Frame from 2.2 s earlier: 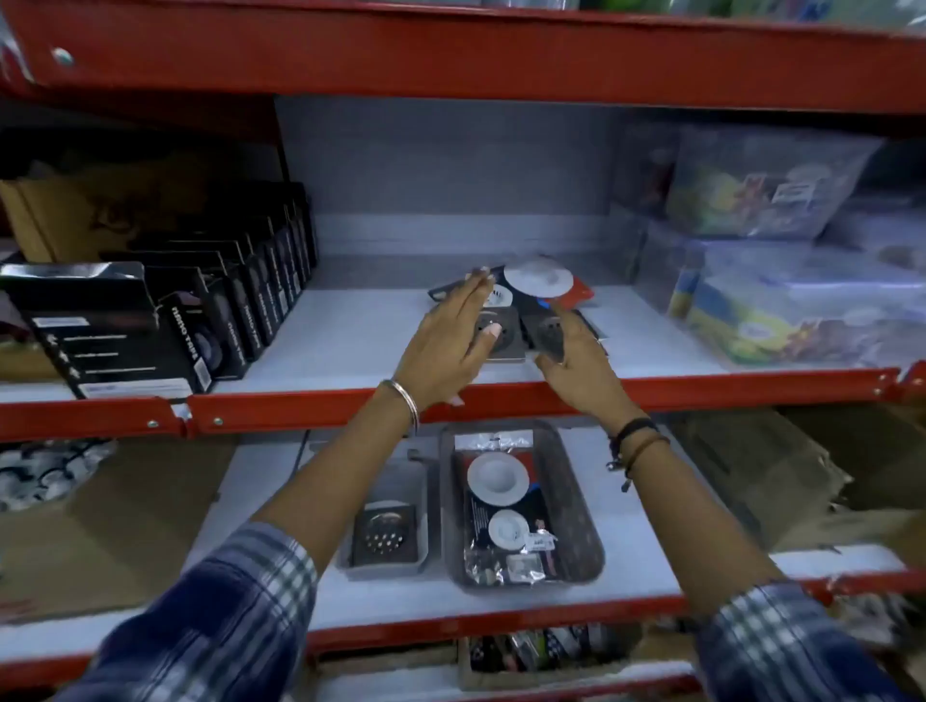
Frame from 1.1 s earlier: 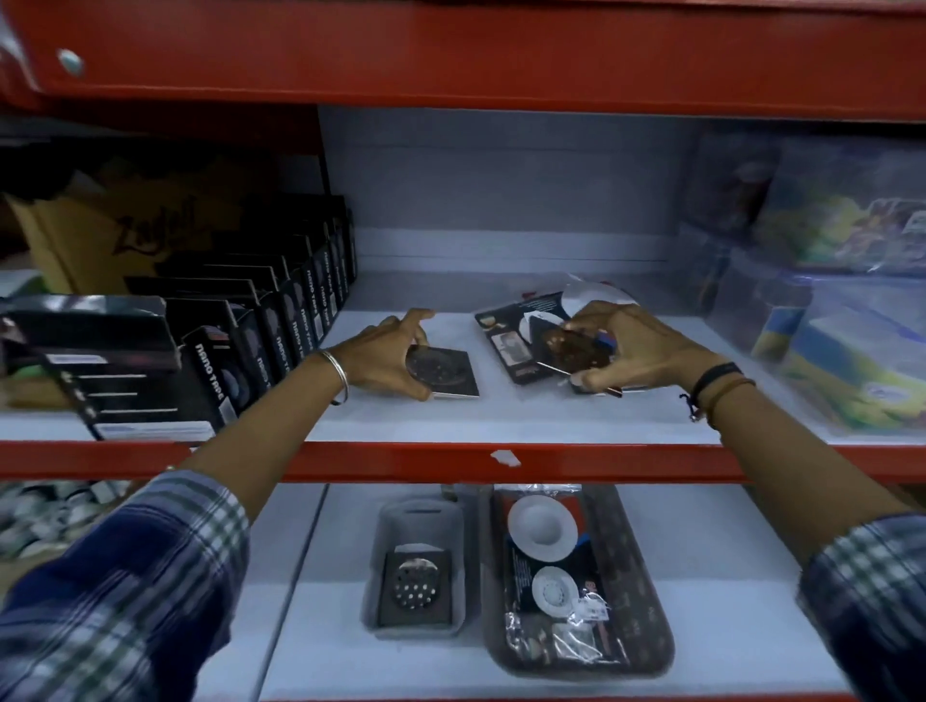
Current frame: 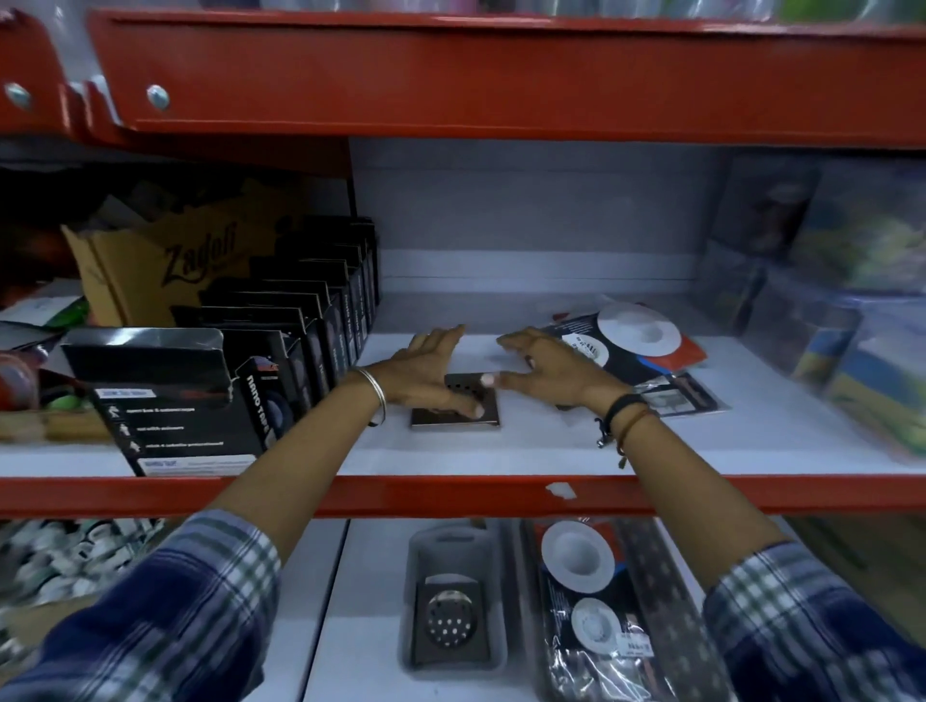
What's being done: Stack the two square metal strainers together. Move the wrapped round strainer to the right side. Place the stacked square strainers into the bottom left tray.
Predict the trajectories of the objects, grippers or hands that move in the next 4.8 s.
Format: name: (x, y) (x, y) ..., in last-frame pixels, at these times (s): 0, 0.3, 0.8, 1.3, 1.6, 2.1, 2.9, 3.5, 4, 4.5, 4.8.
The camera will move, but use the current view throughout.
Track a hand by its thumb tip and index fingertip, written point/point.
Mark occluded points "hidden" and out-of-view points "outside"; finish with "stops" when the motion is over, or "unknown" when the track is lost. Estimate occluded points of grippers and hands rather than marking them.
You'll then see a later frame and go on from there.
square metal strainer: (459, 400) (483, 398) (483, 398) (483, 398) (483, 398) (483, 398) (475, 389) (477, 639) (450, 601) (441, 616) (441, 616)
packaged round white strainers: (615, 344) (612, 346) (633, 325) (635, 360) (637, 389) stops
left hand: (481, 415)/(463, 324) (563, 328)/(541, 290) (614, 363)/(614, 354) (614, 389)/(607, 378) (601, 415)/(595, 418) (461, 405)/(431, 347) (410, 431)/(391, 365) (416, 432)/(397, 362) (418, 435)/(390, 365) (415, 444)/(389, 372) (415, 444)/(392, 368)
right hand: (483, 382)/(498, 348) (628, 367)/(643, 398) (684, 330)/(687, 337) (676, 365)/(697, 371) (693, 407)/(700, 400) (563, 406)/(571, 352) (487, 422)/(483, 359) outside/(492, 624) (466, 639)/(460, 569) (459, 624)/(456, 550) (489, 456)/(484, 395)

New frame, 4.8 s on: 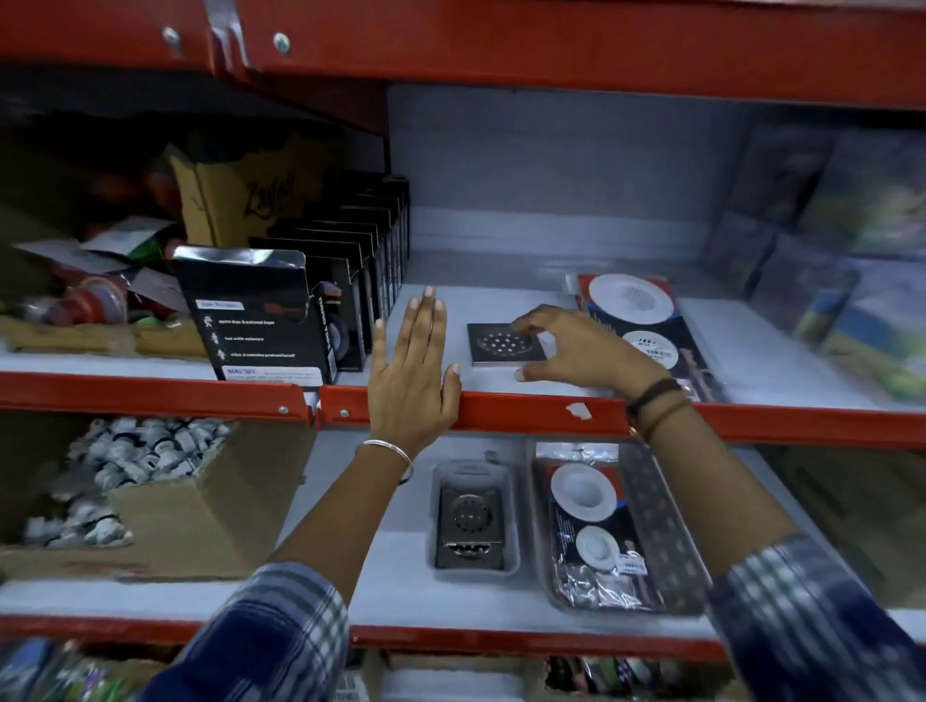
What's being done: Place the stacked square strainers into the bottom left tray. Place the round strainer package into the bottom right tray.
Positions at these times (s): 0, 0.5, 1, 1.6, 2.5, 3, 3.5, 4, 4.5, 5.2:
square metal strainer: (505, 344) (503, 338) (520, 496) (469, 526) (485, 537) stops
packaged round white strainers: (644, 333) (644, 333) (644, 333) (644, 333) (644, 333) (645, 334) (698, 314) (666, 627) (619, 549) (647, 552)
packaged round white strainers: hidden hidden hidden hidden hidden hidden hidden (667, 351) (667, 351) (648, 348)
left hand: (450, 366)/(432, 300) (447, 364)/(432, 299) (445, 349)/(425, 294) (444, 356)/(424, 304) (545, 325)/(531, 262) (613, 356)/(580, 355) (638, 351)/(633, 344) outside/(619, 673) (591, 591)/(579, 567) (626, 359)/(585, 345)
right hand: (514, 376)/(510, 328) (491, 362)/(493, 331) (533, 556)/(481, 469) (464, 562)/(464, 504) (617, 377)/(625, 362) (713, 348)/(713, 368) (756, 333)/(781, 330) (740, 679)/(749, 663) (665, 573)/(670, 581) (688, 368)/(708, 374)

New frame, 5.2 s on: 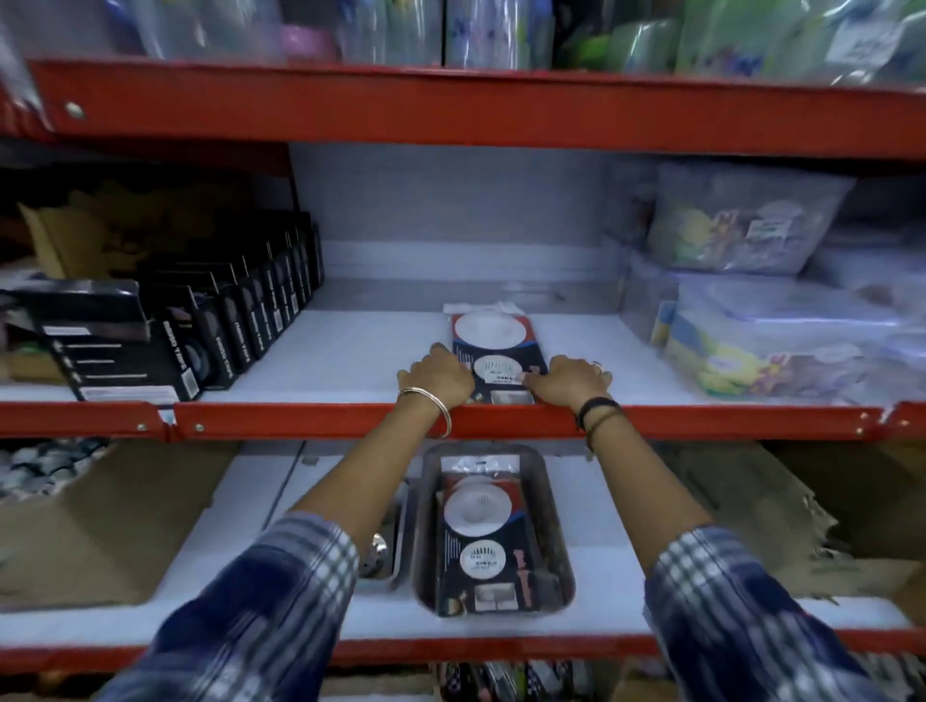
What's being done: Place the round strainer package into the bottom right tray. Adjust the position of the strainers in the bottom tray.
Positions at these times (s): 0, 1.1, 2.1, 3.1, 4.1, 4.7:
square metal strainer: (378, 550) (378, 550) (378, 550) (360, 544) (364, 531) (364, 531)
packaged round white strainers: (495, 356) (483, 618) (502, 520) (502, 520) (494, 522) (493, 512)
left hand: (463, 365)/(435, 355) outside (364, 558)/(366, 528) (350, 568)/(370, 505) (476, 547)/(441, 511) (412, 534)/(383, 531)
right hand: (524, 372)/(552, 377) outside/(543, 689) (425, 530)/(430, 500) (363, 563)/(365, 516) (504, 531)/(534, 507) (486, 559)/(491, 566)

